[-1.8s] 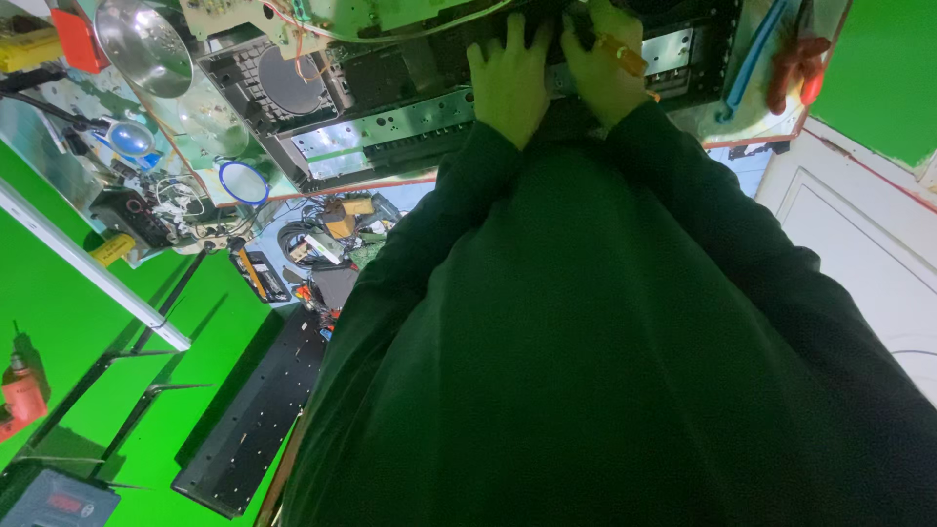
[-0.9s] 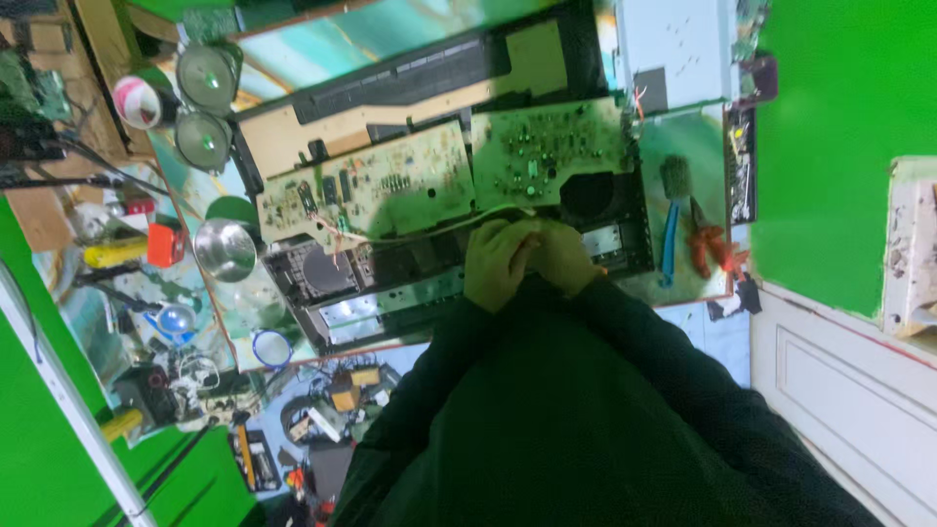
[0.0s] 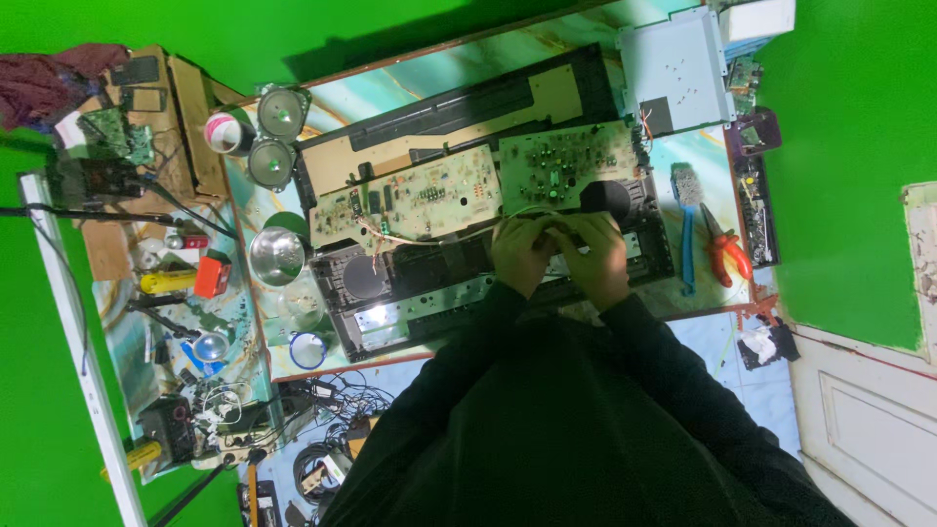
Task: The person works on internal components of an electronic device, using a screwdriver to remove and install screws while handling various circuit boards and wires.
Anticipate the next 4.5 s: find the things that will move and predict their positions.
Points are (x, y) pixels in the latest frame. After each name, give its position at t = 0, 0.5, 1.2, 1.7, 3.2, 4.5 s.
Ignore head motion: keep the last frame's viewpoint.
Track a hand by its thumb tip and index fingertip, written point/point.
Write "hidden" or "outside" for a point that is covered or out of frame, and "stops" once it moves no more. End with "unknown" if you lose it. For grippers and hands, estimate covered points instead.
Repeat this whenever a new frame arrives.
amber-handled screwdriver: hidden hidden (568, 213) hidden (544, 214) (566, 206)
left hand: (556, 235)/(554, 220) (551, 234)/(548, 213) (545, 214)/(537, 206) (545, 213)/(540, 197) (543, 222)/(544, 206) (539, 229)/(531, 218)
right hand: (557, 233)/(560, 218) (555, 228)/(552, 210) (551, 210)/(549, 194) (550, 208)/(541, 197) (526, 224)/(534, 201) (555, 214)/(560, 203)

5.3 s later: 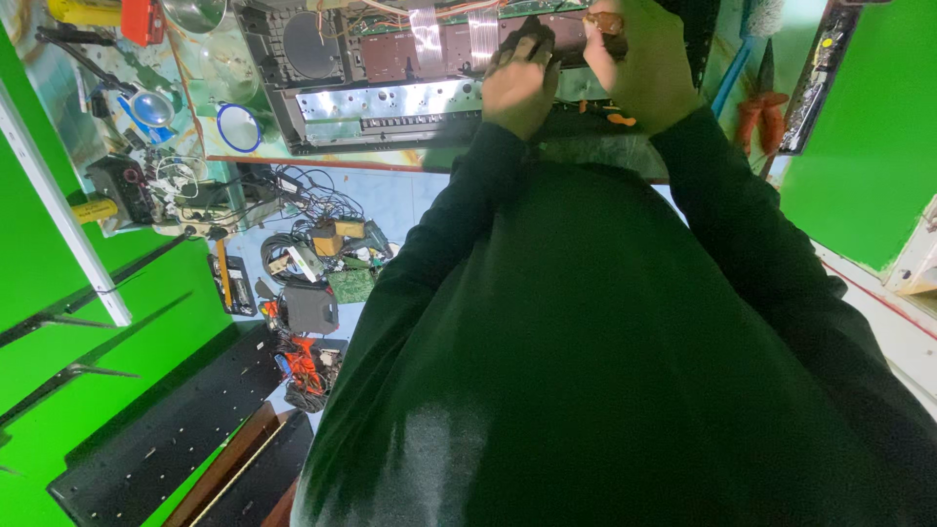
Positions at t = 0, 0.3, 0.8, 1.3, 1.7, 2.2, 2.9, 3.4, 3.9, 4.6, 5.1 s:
amber-handled screwdriver: (605, 23) (602, 23) (601, 23) (600, 22) (599, 23) (623, 22) (625, 33) (623, 44) (623, 46) (627, 45) (592, 114)
left hand: (556, 62)/(547, 43) (557, 62)/(543, 62) (555, 59)/(547, 28) (553, 60)/(547, 30) (550, 60)/(546, 28) (541, 31)/(544, 29) (546, 41)/(550, 24) (545, 30)/(549, 18) (546, 22)/(548, 3) (542, 31)/(539, 17) (545, 96)/(550, 108)
right hand: (592, 33)/(594, 22) (589, 34)/(596, 23) (586, 33)/(592, 22) (583, 33)/(591, 23) (580, 31)/(591, 22) (599, 32)/(626, 6) (608, 34)/(619, 20) (604, 47)/(616, 29) (603, 46)/(615, 33) (605, 41)/(618, 31) (559, 108)/(560, 92)

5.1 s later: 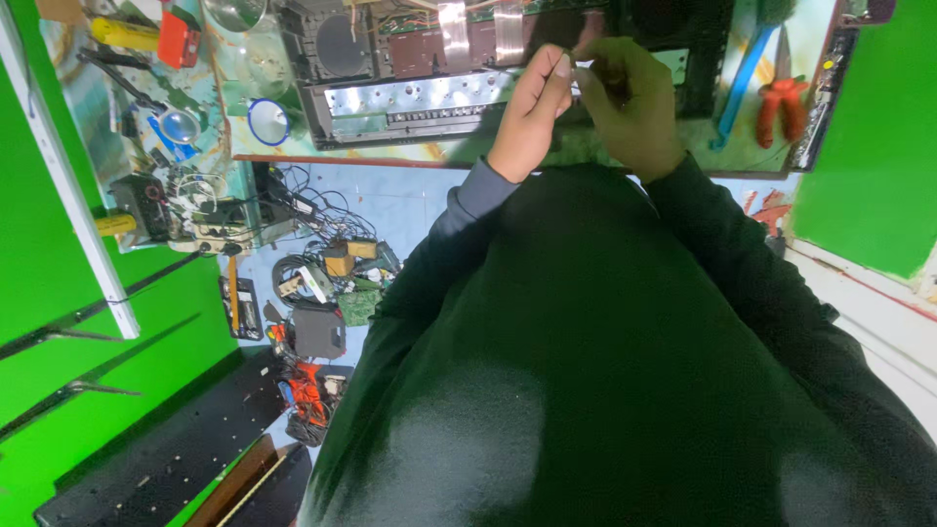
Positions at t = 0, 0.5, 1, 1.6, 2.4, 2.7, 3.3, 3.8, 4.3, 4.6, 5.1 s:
amber-handled screwdriver: (613, 79) (554, 227) hidden hidden hidden outside outside (901, 67) (744, 52) (729, 66) (719, 45)
left hand: (568, 68)/(572, 81) (478, 165)/(530, 169) (668, 225)/(736, 266) outside outside outside outside outside (790, 56)/(784, 48) (770, 72)/(763, 68) (739, 79)/(746, 82)
right hand: (581, 75)/(583, 59) (526, 221)/(536, 207) (692, 328)/(709, 306) outside outside outside outside outside (830, 13)/(822, 3) (796, 34)/(786, 30) (751, 60)/(734, 57)

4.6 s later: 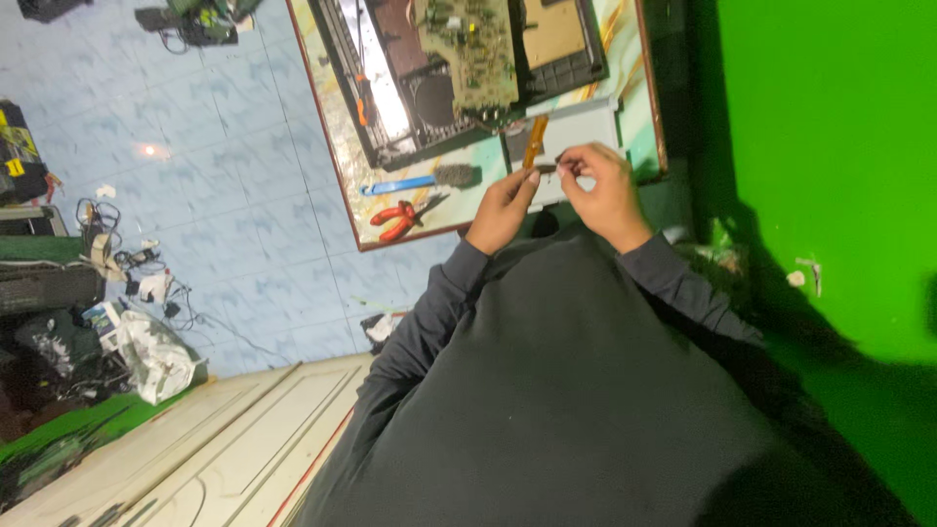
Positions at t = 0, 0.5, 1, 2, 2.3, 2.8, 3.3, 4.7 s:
amber-handled screwdriver: (533, 148) (543, 123) (523, 111) (409, 42) outside outside outside outside
left hand: (536, 177)/(540, 177) (524, 156)/(525, 168) (489, 136)/(490, 139) (384, 65)/(392, 72) outside outside outside outside
right hand: (561, 167)/(562, 159) (538, 154)/(538, 142) (502, 127)/(504, 121) (386, 52)/(389, 50) outside outside outside outside

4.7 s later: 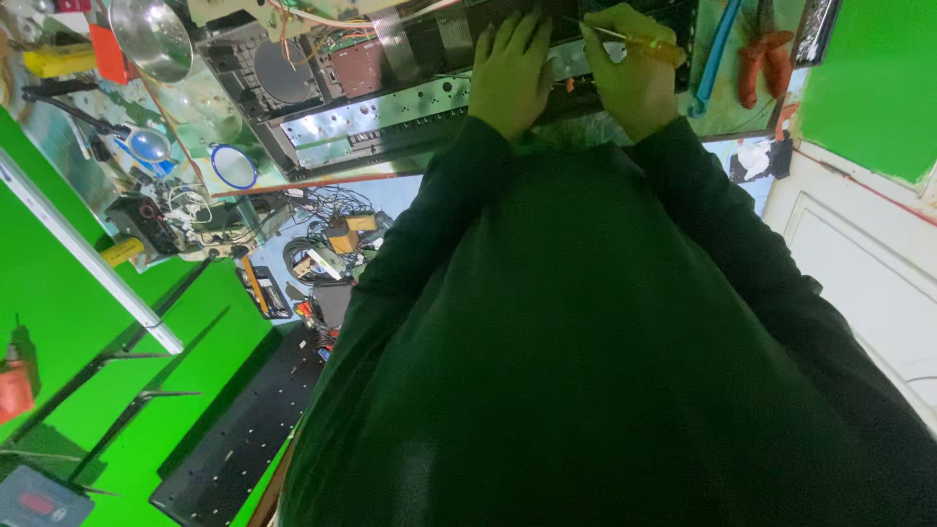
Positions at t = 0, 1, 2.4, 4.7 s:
amber-handled screwdriver: (651, 48) (625, 47) (622, 32) hidden
left hand: (547, 63)/(544, 21) (563, 59)/outside (557, 51)/(554, 11) outside

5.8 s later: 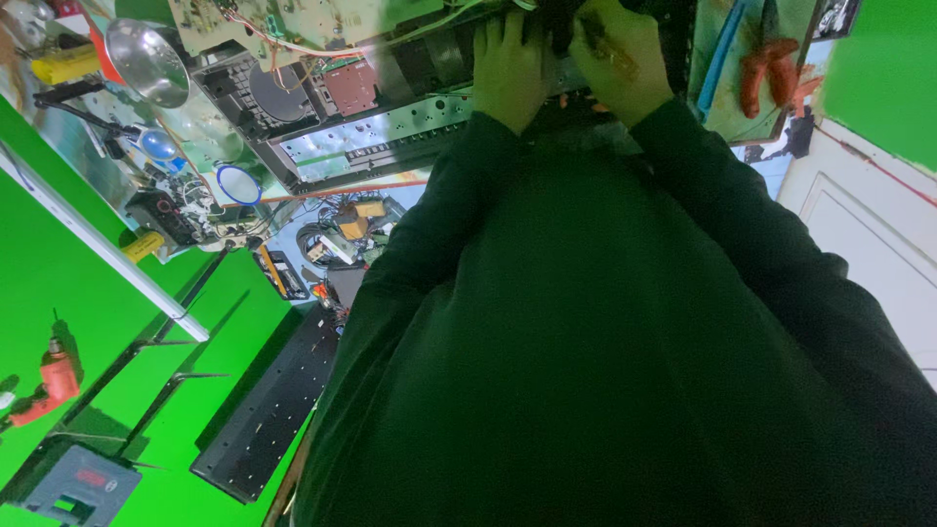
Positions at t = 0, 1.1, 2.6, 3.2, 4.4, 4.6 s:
amber-handled screwdriver: (612, 53) (603, 11) hidden hidden hidden hidden
left hand: (545, 51)/(538, 12) (559, 41)/(550, 11) (598, 12)/outside (595, 10)/outside (598, 12)/outside (600, 10)/outside
right hand: (578, 33)/(583, 20) (581, 20)/outside (601, 15)/outside (612, 23)/outside (616, 15)/outside (606, 11)/outside

